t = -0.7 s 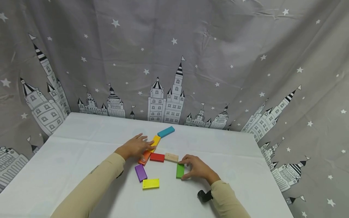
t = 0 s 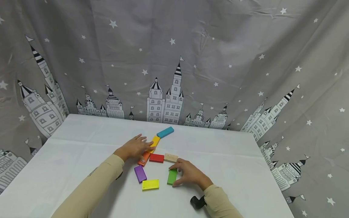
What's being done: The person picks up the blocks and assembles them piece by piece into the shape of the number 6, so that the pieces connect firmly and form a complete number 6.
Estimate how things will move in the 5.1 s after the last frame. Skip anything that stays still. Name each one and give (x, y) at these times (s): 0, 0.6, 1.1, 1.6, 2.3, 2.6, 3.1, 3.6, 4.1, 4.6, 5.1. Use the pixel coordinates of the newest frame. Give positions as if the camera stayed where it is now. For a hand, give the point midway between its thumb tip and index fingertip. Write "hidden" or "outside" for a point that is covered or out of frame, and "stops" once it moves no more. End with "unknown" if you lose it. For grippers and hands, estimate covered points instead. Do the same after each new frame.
green block: (172, 177) (167, 178) stops
right hand: (164, 177) (159, 179) (158, 179) (158, 180) (161, 172) (165, 163) (163, 160) (164, 158) (164, 160) stops

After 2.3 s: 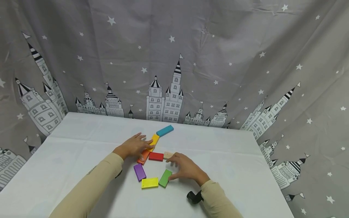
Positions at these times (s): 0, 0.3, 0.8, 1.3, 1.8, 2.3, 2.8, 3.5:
right hand: (160, 171) (164, 161) (163, 159) (163, 156) (164, 159) (163, 160) stops

